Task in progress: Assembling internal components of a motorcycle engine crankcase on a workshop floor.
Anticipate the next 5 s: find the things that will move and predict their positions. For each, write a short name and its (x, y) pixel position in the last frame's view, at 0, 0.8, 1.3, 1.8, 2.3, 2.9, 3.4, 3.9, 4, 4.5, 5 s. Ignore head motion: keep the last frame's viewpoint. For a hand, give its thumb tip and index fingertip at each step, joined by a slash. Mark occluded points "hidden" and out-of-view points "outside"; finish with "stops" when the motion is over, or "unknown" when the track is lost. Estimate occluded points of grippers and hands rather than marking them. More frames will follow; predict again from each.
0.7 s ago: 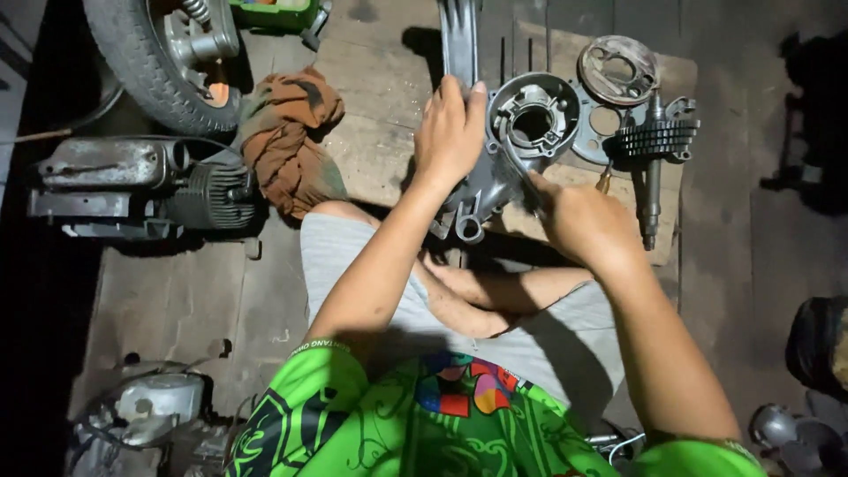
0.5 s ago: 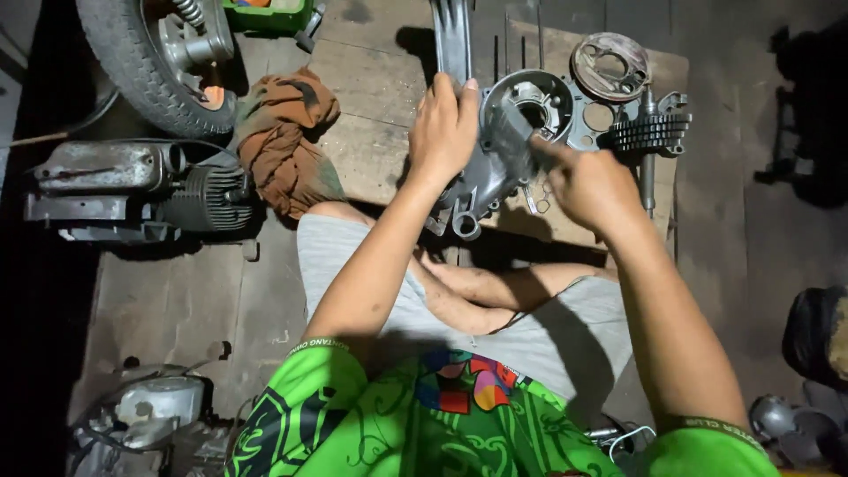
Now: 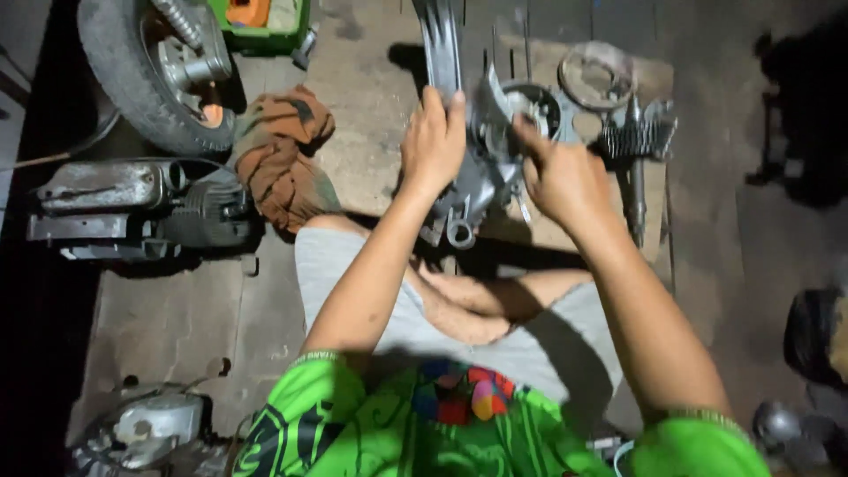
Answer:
wire brush with red handle: (504, 109) (514, 182) (604, 139) (578, 181) (566, 183) (566, 183) (566, 183) (566, 183) hidden hidden hidden
small flat metal strip: (523, 208) (523, 208) (523, 208) (523, 208) (517, 207) (498, 172) (483, 151) (488, 140) (490, 136) (493, 139) (495, 153)
right hand: (535, 161)/(514, 120) (551, 206)/(524, 179) (597, 170)/(614, 149) (576, 205)/(594, 185) (526, 216)/(533, 212) (502, 178)/(507, 165) (491, 163)/(486, 137) (491, 156)/(493, 142) (486, 140)/(501, 141) (492, 146)/(503, 142) (490, 161)/(499, 152)

